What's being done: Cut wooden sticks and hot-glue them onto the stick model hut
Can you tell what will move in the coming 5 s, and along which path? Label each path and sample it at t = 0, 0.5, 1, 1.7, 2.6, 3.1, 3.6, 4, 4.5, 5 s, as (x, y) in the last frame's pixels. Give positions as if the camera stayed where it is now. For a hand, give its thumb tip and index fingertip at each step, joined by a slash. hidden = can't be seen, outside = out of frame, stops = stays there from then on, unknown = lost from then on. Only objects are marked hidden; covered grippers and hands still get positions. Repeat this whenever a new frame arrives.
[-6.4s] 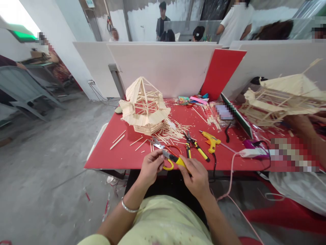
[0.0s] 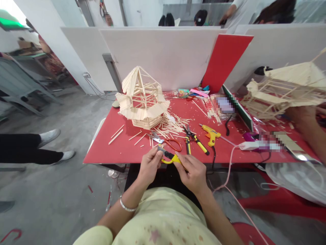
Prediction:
yellow utility knife: (173, 157) (173, 158) (184, 150) (173, 157) stops
left hand: (162, 151)/(166, 147) (162, 152)/(161, 160) (163, 151)/(164, 148) (165, 154)/(167, 154) (164, 152)/(166, 151) (164, 154)/(161, 160) unknown
right hand: (177, 163)/(176, 152) (177, 164)/(177, 153) (187, 158)/(187, 147) (178, 164)/(175, 153) (178, 164)/(176, 153) (177, 164)/(175, 154) stops

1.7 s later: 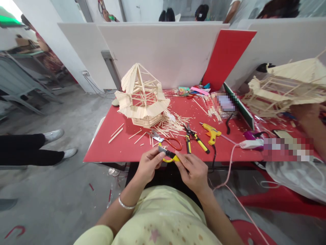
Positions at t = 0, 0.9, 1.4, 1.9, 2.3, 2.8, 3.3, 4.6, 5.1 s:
left hand: (165, 153)/(167, 153) (164, 151)/(166, 149) (164, 153)/(161, 159) unknown

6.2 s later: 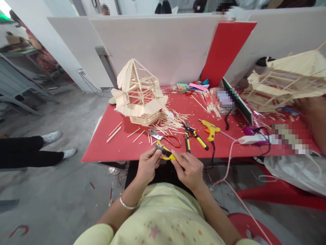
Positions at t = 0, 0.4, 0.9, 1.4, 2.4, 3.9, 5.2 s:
yellow utility knife: (170, 154) (170, 154) (169, 152) (168, 154) (169, 154) (162, 124) (162, 124)
thin wooden stick: (157, 149) (157, 149) (155, 147) (154, 150) (155, 149) (133, 91) (129, 74)
left hand: (161, 150)/(163, 148) (161, 150)/(159, 157) (158, 148)/(159, 147) (158, 150)/(158, 156) (159, 149)/(160, 152) (134, 94)/(136, 98) (131, 79)/(131, 84)
right hand: (174, 161)/(172, 151) (174, 161)/(172, 150) (175, 158)/(172, 147) (173, 160)/(170, 150) (174, 159)/(171, 149) (135, 104)/(133, 107) (126, 66)/(135, 67)

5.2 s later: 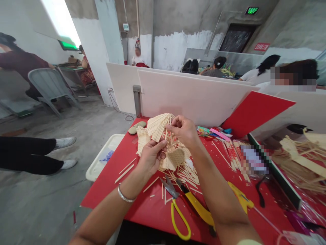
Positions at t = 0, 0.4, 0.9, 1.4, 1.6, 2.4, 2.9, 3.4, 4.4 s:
left hand: (169, 141)/(165, 140) (168, 140)/(163, 140) (164, 141)/(161, 140) (167, 142)/(162, 140) (166, 141)/(162, 140) (160, 139)/(161, 141) (164, 141)/(160, 143) (161, 140)/(162, 140) (158, 140)/(159, 141)

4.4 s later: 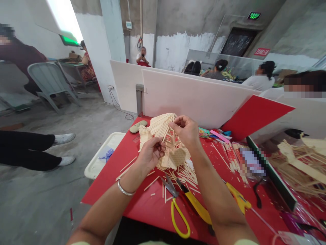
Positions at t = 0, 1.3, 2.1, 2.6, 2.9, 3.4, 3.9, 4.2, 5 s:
yellow utility knife: (195, 203) (195, 203) (195, 203) (195, 203) (194, 202) (193, 200) (201, 207) (201, 209) (202, 213)
thin wooden stick: (167, 132) (168, 131) (170, 135) (188, 170) (188, 195) (188, 194) (187, 193) (187, 196) (187, 200)
left hand: (163, 139)/(163, 140) (168, 140)/(165, 142) (171, 146)/(167, 146) (187, 181)/(184, 178) (190, 189)/(191, 182) (190, 196)/(189, 190) (190, 195)/(188, 191) (192, 199)/(190, 194) (194, 205)/(190, 208)
right hand: (170, 122)/(174, 123) (171, 122)/(175, 124) (171, 126)/(176, 125) (191, 161)/(190, 162) (189, 189)/(187, 191) (196, 206)/(195, 194) (205, 217)/(205, 201) (206, 221)/(206, 205) (207, 224)/(210, 212)

